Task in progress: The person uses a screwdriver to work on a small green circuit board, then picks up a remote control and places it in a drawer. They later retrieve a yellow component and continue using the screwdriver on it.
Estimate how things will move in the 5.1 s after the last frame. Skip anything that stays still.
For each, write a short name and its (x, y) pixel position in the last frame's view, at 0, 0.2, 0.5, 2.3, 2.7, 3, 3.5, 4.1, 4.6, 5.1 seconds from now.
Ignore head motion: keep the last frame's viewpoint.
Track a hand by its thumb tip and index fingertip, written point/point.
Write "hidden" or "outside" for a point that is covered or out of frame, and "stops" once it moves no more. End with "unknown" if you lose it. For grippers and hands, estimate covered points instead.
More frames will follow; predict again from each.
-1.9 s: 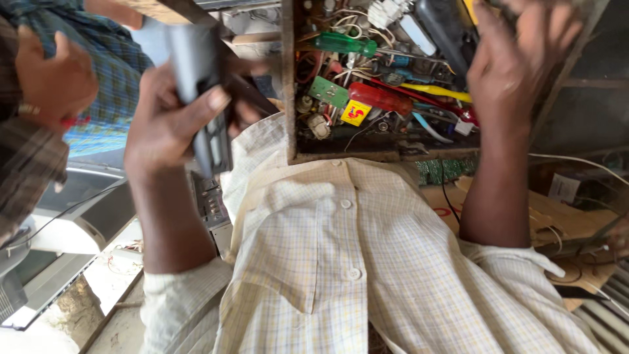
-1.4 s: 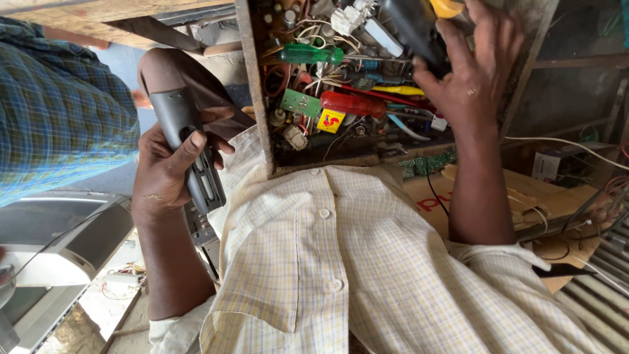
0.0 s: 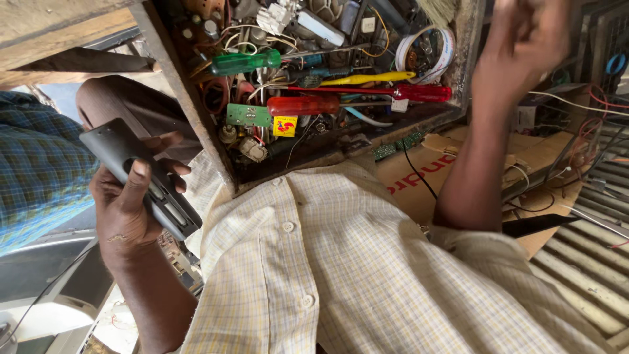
dark grey remote control: (141, 179) (136, 178) (151, 162) outside (385, 41) (381, 21) (350, 19) stops
green-handled screwdriver: (279, 59) (279, 59) (279, 59) (279, 59) (279, 59) (279, 59) (279, 59) outside outside hidden
left hand: (140, 161)/(149, 143) (92, 165)/(140, 137) (85, 151)/(150, 128) unknown
right hand: (506, 0)/outside (433, 61)/(461, 37) (343, 87)/(355, 69) (385, 18)/outside (412, 65)/(420, 40) (406, 58)/(416, 28) (310, 59)/(293, 54) (360, 42)/(344, 30) outside unknown

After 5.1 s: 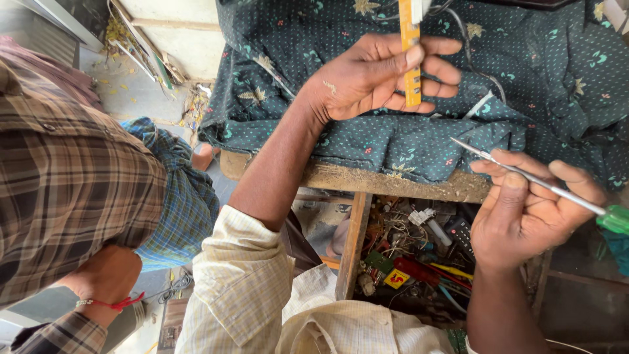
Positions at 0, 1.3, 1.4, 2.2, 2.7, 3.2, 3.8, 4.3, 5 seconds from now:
green-handled screwdriver: (595, 209) (604, 162) (605, 161) (604, 159) (600, 159) (595, 158) (586, 159) (586, 162) (590, 158)
narrow yellow and green circuit board: (411, 51) (430, 45) (430, 46) (431, 49) (430, 51) (427, 54) stops
left hand: (416, 52)/(451, 47) (419, 65)/(449, 37) (419, 68)/(448, 40) (419, 67)/(449, 47) (417, 65)/(447, 50) (416, 66)/(446, 50) (418, 75)/(448, 51) (418, 66)/(453, 42) (426, 80)/(440, 40)
right hand: (519, 174)/(554, 174) (516, 110)/(553, 114) (517, 110)/(555, 113) (516, 105)/(558, 103) (515, 106)/(557, 107) (512, 107)/(553, 104) (504, 108)/(547, 106) (506, 107)/(549, 107) (512, 102)/(551, 104)

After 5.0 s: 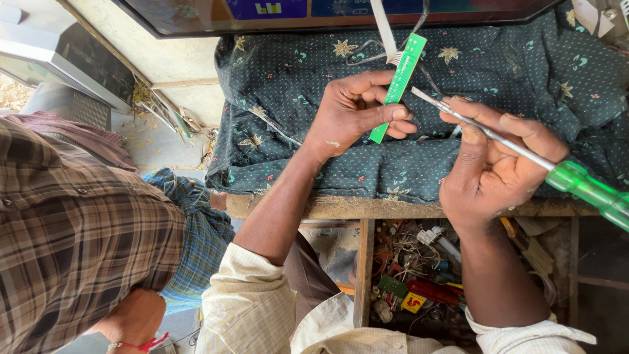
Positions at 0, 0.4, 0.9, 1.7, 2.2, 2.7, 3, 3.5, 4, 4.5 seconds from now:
green-handled screwdriver: (550, 169) (525, 154) (512, 150) (504, 149) (505, 157) (499, 157) (492, 157) (468, 166) (465, 168) (462, 163)
narrow yellow and green circuit board: (397, 88) (396, 82) (400, 80) (397, 78) (396, 77) (397, 78) (395, 77) (391, 75) stops
left hand: (400, 109)/(408, 73) (399, 106)/(398, 64) (402, 103)/(396, 60) (402, 104)/(394, 59) (400, 103)/(392, 59) (401, 104)/(394, 60) (401, 104)/(392, 60) (397, 100)/(388, 57) stops
right hand: (470, 124)/(504, 123) (454, 111)/(486, 107) (446, 105)/(474, 103) (441, 106)/(465, 104) (443, 110)/(470, 106) (438, 110)/(465, 107) (431, 109)/(458, 106) (416, 111)/(440, 115) (414, 114)/(437, 117) (410, 109)/(433, 111)

